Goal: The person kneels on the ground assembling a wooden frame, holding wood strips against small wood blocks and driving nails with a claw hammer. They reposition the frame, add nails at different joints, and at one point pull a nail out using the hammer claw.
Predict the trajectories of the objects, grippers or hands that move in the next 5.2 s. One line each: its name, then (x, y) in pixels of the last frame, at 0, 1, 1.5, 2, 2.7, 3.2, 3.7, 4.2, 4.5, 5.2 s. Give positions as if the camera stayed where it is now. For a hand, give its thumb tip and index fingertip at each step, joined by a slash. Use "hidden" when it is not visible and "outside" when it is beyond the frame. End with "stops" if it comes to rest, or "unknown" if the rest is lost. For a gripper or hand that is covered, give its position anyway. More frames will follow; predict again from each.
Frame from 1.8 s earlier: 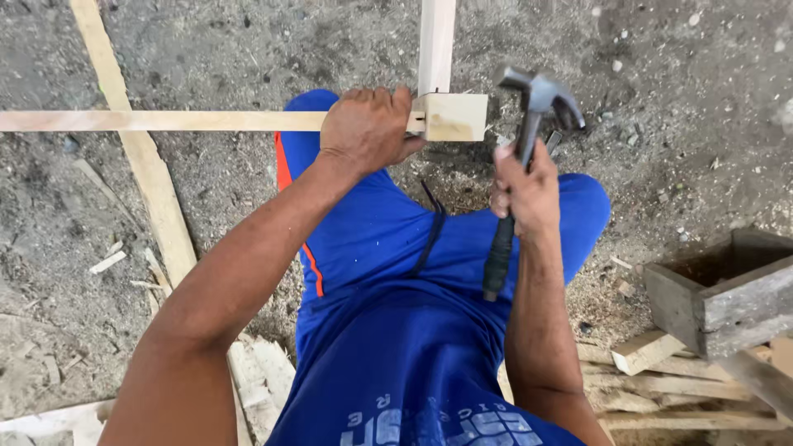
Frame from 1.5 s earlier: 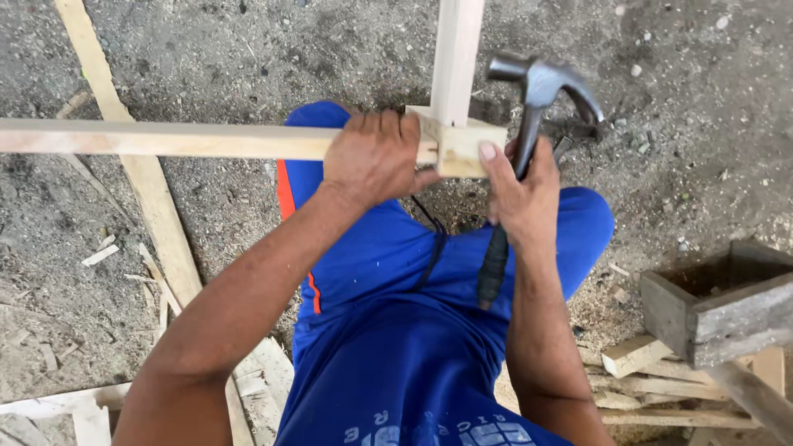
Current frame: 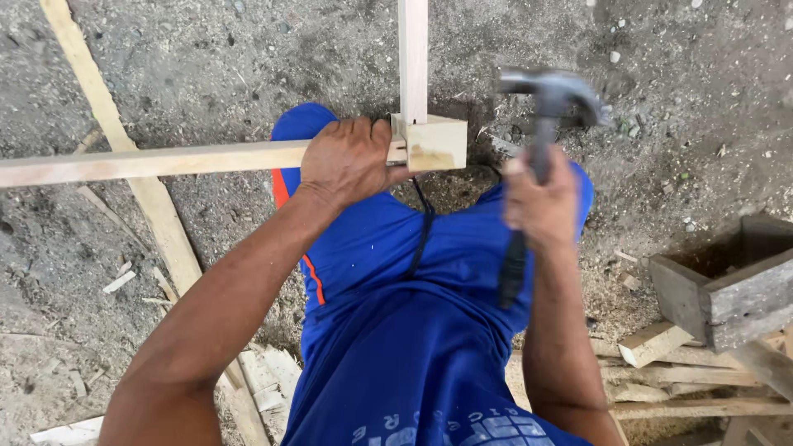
claw hammer with black grip: (539, 161) (510, 191) (496, 179) (497, 147) (527, 128) (211, 282) (6, 342) outside outside outside
wooden frame with corner posts: (279, 155) (274, 152) (257, 152) (169, 164) hidden hidden hidden hidden hidden hidden
left hand: (417, 171)/(372, 144) (425, 167)/(379, 134) (420, 161)/(375, 119) (420, 158)/(383, 121) (365, 182)/(343, 182) (158, 327)/(171, 322) (120, 339)/(137, 333) outside outside outside
right hand: (513, 163)/(526, 160) (484, 198)/(494, 193) (472, 180)/(485, 168) (469, 151)/(481, 145) (446, 163)/(478, 117) (99, 350)/(160, 264) outside/(9, 338) outside outside outside

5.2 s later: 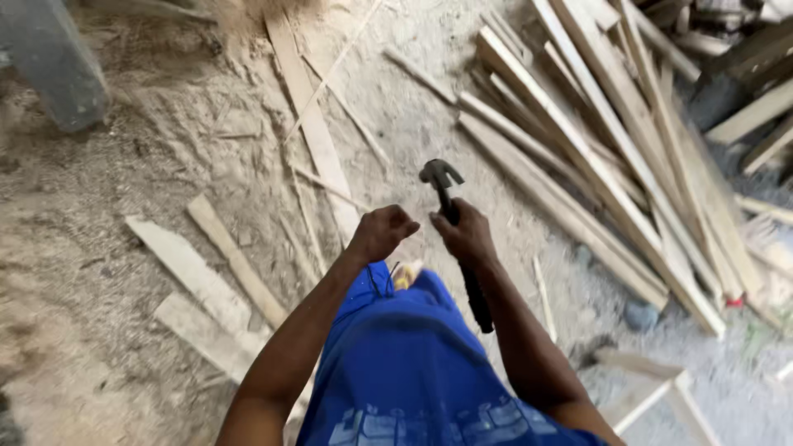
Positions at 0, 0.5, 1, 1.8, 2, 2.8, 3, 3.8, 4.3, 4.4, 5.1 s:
claw hammer with black grip: (455, 229) (454, 76) outside outside outside outside outside outside outside outside outside
left hand: (416, 232)/(405, 231) (422, 105)/(412, 109) outside outside outside outside outside outside outside outside outside
right hand: (436, 217)/(446, 221) (434, 64)/(440, 73) outside outside outside outside outside outside outside outside outside

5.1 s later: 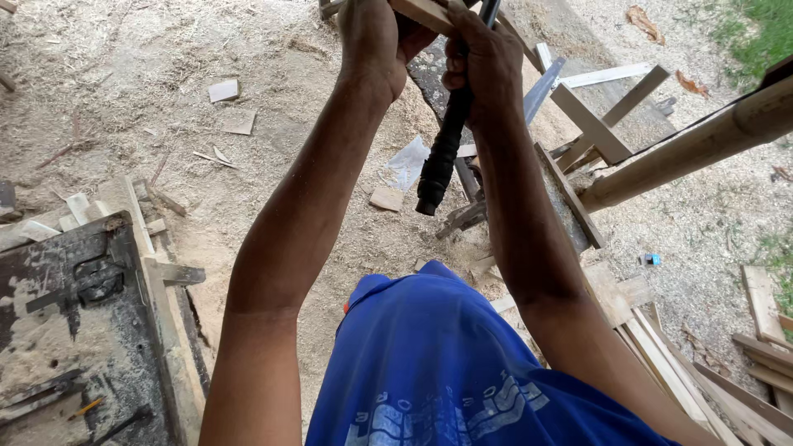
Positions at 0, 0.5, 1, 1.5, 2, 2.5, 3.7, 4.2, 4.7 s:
claw hammer with black grip: (461, 93) (447, 84) (445, 66) (459, 74) (474, 81) (469, 96) (432, 175) (443, 207) (449, 213)
long pale wooden plank: (421, 12) (391, 6) outside outside outside (425, 15) (388, 63) (398, 120) (424, 148)
left hand: outside (375, 20)/(381, 30) (360, 11)/(379, 11) outside/(397, 1) (427, 28)/(430, 22) (397, 41)/(413, 31) (396, 90)/(395, 88) (416, 220)/(403, 202) (462, 289)/(444, 258)
right hand: (460, 11)/(452, 26) (420, 29)/(430, 38) (411, 1)/(429, 11) outside/(449, 16) (457, 13)/(466, 25) (445, 38)/(458, 47) (406, 138)/(415, 142) (409, 178)/(435, 180) (422, 211)/(448, 195)

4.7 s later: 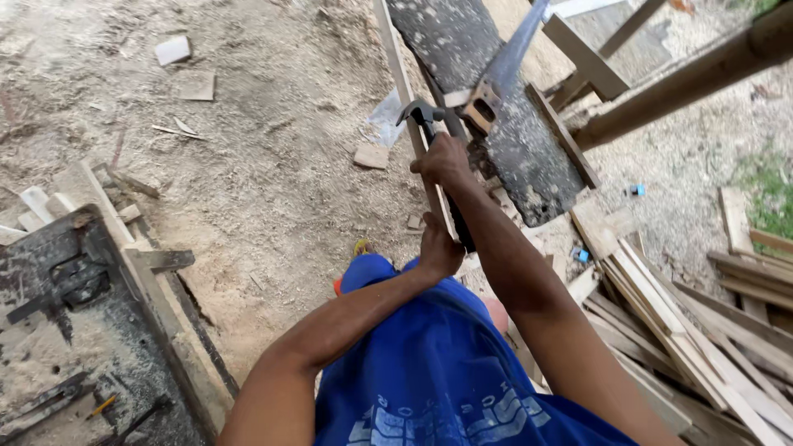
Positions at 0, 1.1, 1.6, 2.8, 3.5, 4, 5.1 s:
claw hammer with black grip: (440, 167) (500, 251) (467, 264) (432, 384) outside outside outside
long pale wooden plank: (406, 99) (447, 95) (433, 140) (433, 354) outside outside outside
left hand: (459, 242)/(438, 214) (457, 174)/(466, 163) (430, 223)/(444, 212) (415, 328)/(407, 331) outside outside outside
right hand: (413, 169)/(437, 149) (487, 263)/(496, 253) (455, 273)/(463, 274) (434, 385)/(446, 384) outside outside outside

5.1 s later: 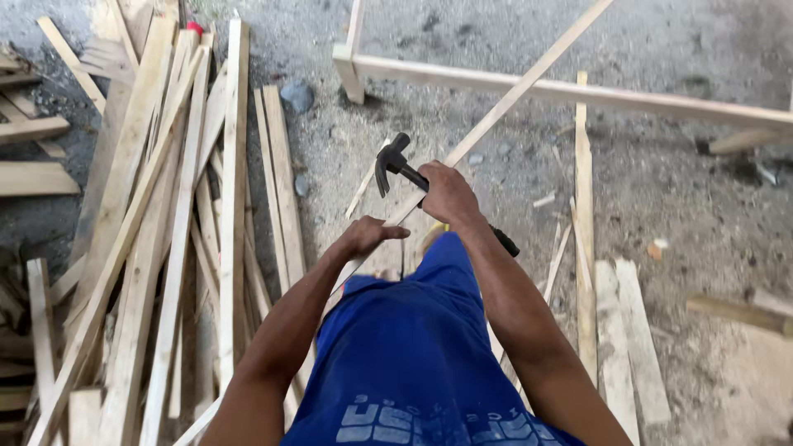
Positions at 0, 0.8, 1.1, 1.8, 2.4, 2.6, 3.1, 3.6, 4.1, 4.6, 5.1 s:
claw hammer with black grip: (431, 188) outside outside outside outside outside outside outside outside outside outside
long pale wooden plank: (406, 208) (471, 8) outside outside outside outside outside outside outside outside outside
left hand: (412, 235)/(390, 244) (483, 27)/(456, 52) outside/(481, 11) outside outside outside outside outside outside outside outside
right hand: (427, 193)/(421, 181) outside outside outside outside outside outside outside outside outside outside

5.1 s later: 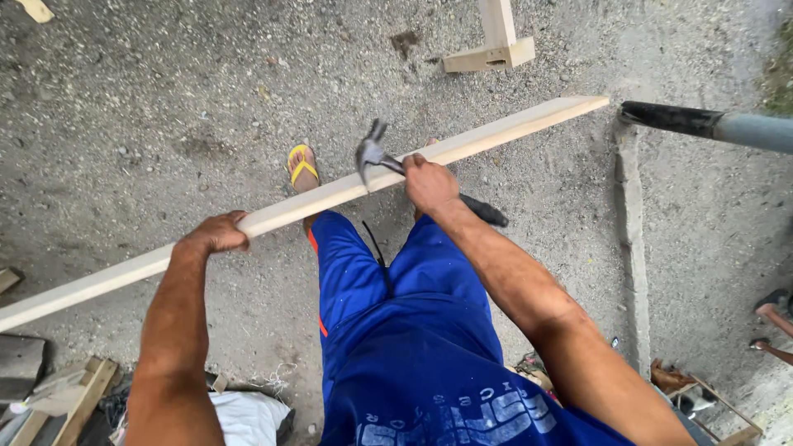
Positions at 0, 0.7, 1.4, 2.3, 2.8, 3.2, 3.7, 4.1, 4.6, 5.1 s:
claw hammer with black grip: (415, 176) (372, 171) (522, 205) (524, 145) (521, 141) (541, 128) (551, 110) (553, 92) (547, 84) (536, 88)
long pale wooden plank: (285, 213) (310, 182) (304, 148) (319, 143) (318, 143) (313, 147) (322, 143) (332, 136) (351, 117) (360, 112)
left hand: (246, 249)/(251, 215) (452, 113)/(451, 112) (421, 93)/(418, 93) (414, 95)/(412, 97) (413, 99)/(410, 100) (408, 103)/(407, 105) (415, 104)/(411, 102) (429, 98)/(420, 87) (432, 86)/(423, 74) (428, 83)/(421, 74)
right hand: (415, 175)/(412, 165) (359, 175)/(358, 141) (516, 184)/(519, 188) (519, 120)/(518, 128) (521, 116)/(514, 124) (546, 101)/(540, 106) (539, 84)/(543, 90) (544, 68)/(549, 70) (533, 63)/(539, 64) (525, 65)/(531, 67)

